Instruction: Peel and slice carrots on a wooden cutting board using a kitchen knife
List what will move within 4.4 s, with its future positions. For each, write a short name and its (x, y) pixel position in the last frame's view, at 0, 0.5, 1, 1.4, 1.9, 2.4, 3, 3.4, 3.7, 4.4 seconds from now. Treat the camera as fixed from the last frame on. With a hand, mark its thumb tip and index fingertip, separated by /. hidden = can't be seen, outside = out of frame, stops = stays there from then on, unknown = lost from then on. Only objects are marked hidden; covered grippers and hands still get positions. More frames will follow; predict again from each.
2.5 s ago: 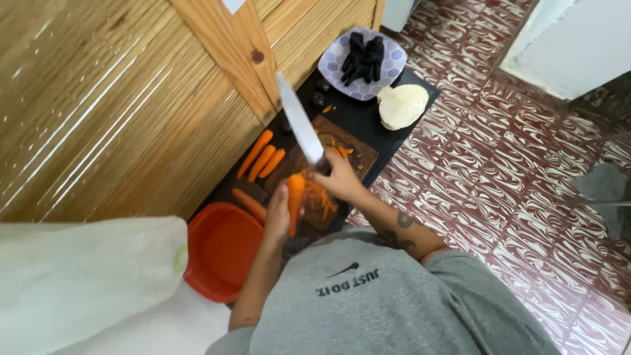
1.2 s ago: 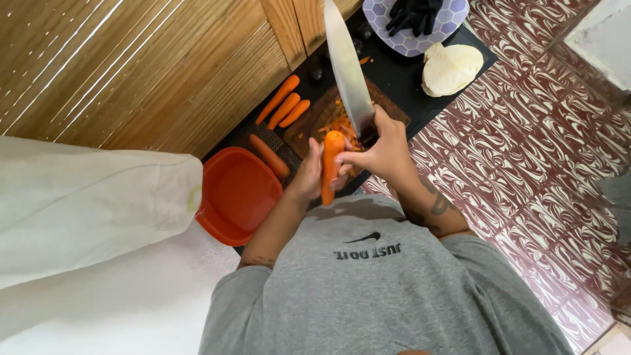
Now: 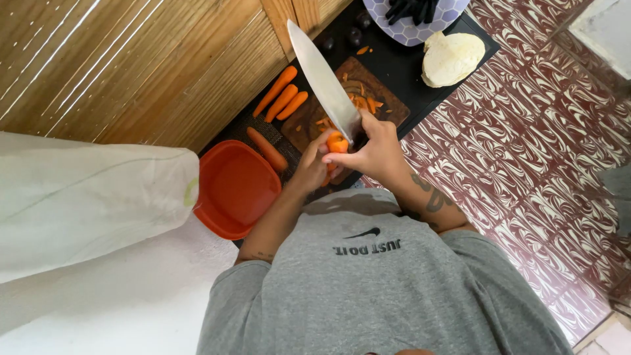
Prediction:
large kitchen knife with black handle: (336, 103) (330, 112) (313, 126) (344, 79) (341, 86) (325, 95) (338, 87) (337, 90) (337, 94) (357, 90)
large carrot: (334, 154) (333, 157) (332, 159) (313, 150) (312, 154) (311, 154) (314, 152) (325, 154) (327, 155) (319, 149)
left hand: (318, 147)/(349, 143) (319, 143)/(349, 143) (322, 138)/(339, 151) (299, 121)/(326, 125) (297, 123)/(326, 130) (295, 126)/(320, 127) (303, 126)/(317, 119) (316, 136)/(331, 123) (317, 136)/(338, 125) (309, 130)/(324, 119)
right hand: (325, 158)/(355, 132) (323, 154)/(351, 134) (323, 151)/(351, 136) (349, 99)/(360, 108) (339, 113)/(352, 112) (338, 122)/(342, 85) (335, 126)/(350, 102) (327, 152)/(351, 125) (324, 150)/(351, 124) (339, 129)/(367, 114)

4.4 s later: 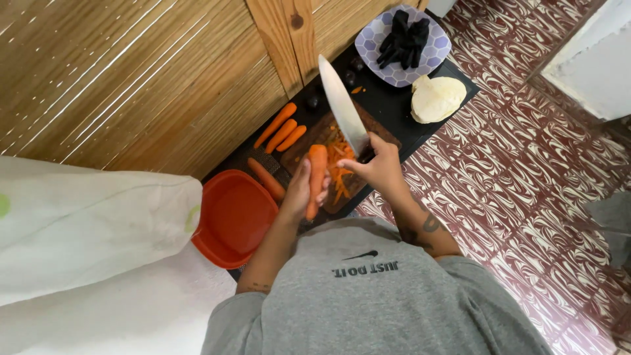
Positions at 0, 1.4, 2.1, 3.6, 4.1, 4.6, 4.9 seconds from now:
large kitchen knife with black handle: (352, 127) (377, 110) (364, 119) (359, 122) (363, 120) (360, 122) (355, 127)
right hand: (336, 161)/(361, 148) (364, 137)/(388, 139) (356, 144)/(378, 143) (352, 145)/(373, 139) (356, 144)/(375, 136) (353, 148)/(369, 141) (347, 157)/(349, 149)

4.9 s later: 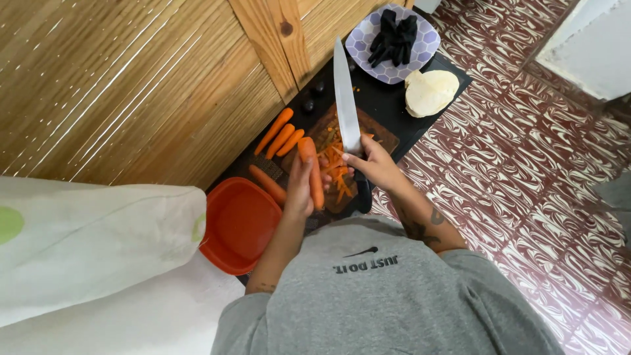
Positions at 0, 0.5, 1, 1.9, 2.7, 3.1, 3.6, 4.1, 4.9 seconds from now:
large kitchen knife with black handle: (349, 126) (343, 143) (347, 144) (422, 134) (403, 103) (355, 123) (337, 125) (328, 135) (334, 127)
large carrot: (313, 173) (305, 162) (305, 163) (308, 165) (311, 168) (310, 174) (319, 175) (323, 183) (318, 186)
left hand: (312, 157)/(311, 146) (308, 155)/(307, 146) (302, 155)/(311, 153) (308, 160)/(313, 159) (299, 155)/(322, 166) (303, 168)/(313, 166) (306, 170)/(327, 168) (313, 174)/(335, 187) (308, 178)/(328, 177)
right hand: (343, 157)/(345, 149) (347, 179)/(349, 166) (351, 180)/(354, 170) (420, 123)/(423, 124) (382, 132)/(390, 130) (351, 153)/(358, 137) (326, 168)/(347, 146) (317, 184)/(347, 156) (318, 183)/(349, 153)

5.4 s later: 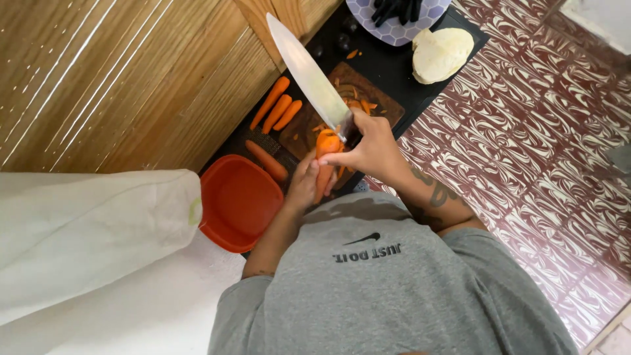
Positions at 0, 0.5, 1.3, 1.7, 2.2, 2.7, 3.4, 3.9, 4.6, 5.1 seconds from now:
large kitchen knife with black handle: (328, 104) (326, 105) (316, 124) (321, 106) (316, 105) (310, 138) (311, 97) (309, 107) (318, 93) (303, 130)
large carrot: (326, 164) (329, 166) (332, 168) (328, 163) (330, 159) (326, 158) (324, 155) (325, 157) (326, 155) (324, 151)
left hand: (313, 162)/(335, 146) (316, 160)/(340, 150) (322, 157)/(343, 153) (318, 151)/(337, 160) (318, 147)/(339, 161) (314, 145)/(330, 157) (317, 145)/(328, 155) (319, 145)/(334, 147) (319, 146)/(326, 135) (317, 143)/(329, 140)
right hand: (320, 161)/(347, 134) (325, 166)/(349, 125) (329, 160)/(355, 140) (329, 167)/(360, 126) (327, 168)/(358, 126) (323, 175)/(347, 143) (320, 160)/(357, 121) (324, 158)/(359, 129) (324, 153)/(363, 118) (321, 162)/(345, 137)

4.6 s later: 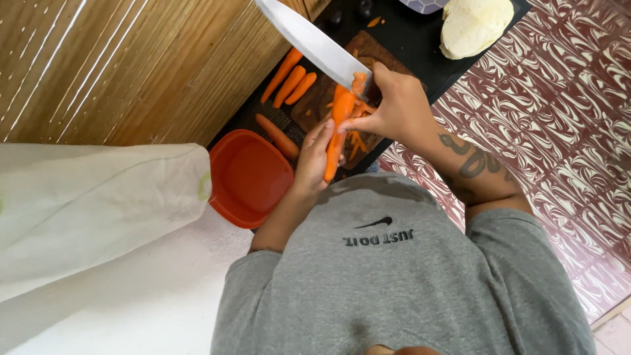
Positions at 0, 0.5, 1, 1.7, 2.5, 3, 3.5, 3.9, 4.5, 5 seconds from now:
large kitchen knife with black handle: (333, 62) (315, 103) (329, 70) (318, 108) (291, 126) (319, 97) (326, 92) (331, 99) (340, 102) (347, 84)
large carrot: (338, 131) (336, 127) (337, 133) (339, 131) (309, 100) (298, 112) (305, 116) (308, 117) (311, 119) (310, 114)
left hand: (331, 121)/(339, 109) (329, 118)/(341, 114) (326, 118)/(340, 131) (330, 115)/(344, 124) (295, 90)/(309, 86) (281, 88)/(300, 94) (292, 104)/(308, 107) (299, 104)/(312, 112) stops
right hand: (337, 130)/(381, 92) (332, 139)/(360, 112) (334, 142)/(371, 97) (337, 137)/(362, 122) (309, 145)/(329, 129) (327, 96)/(334, 122) (332, 93)/(334, 112) (336, 91)/(337, 114) (344, 96)/(342, 111) (345, 87)/(345, 95)

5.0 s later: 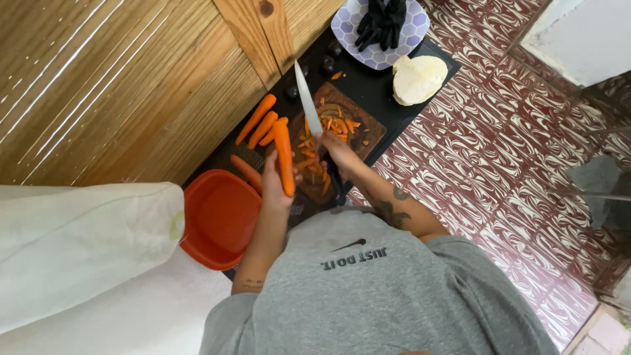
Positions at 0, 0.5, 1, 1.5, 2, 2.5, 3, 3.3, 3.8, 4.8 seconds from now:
large kitchen knife with black handle: (317, 130) (312, 113) (304, 117) (294, 138) (288, 135) (285, 152) (275, 159) (289, 153) (308, 134) (302, 128)
large carrot: (284, 157) (300, 161) (303, 165) (302, 163) (298, 156) (297, 158) (280, 146) (274, 153) (284, 157) (305, 173)
left hand: (274, 148)/(287, 152) (292, 149)/(302, 151) (295, 153)/(302, 144) (297, 153)/(304, 149) (289, 148)/(296, 154) (287, 148)/(299, 151) (277, 140)/(292, 145) (267, 148)/(279, 150) (275, 145)/(292, 146) (291, 165)/(320, 161)
right hand: (315, 133)/(316, 140) (304, 163)/(320, 131) (303, 171)/(332, 145) (305, 171)/(329, 161) (301, 201)/(322, 161) (303, 201)/(320, 176) (295, 177)/(306, 185) (305, 143)/(306, 162) (314, 157)/(315, 149) (296, 179)/(322, 153)

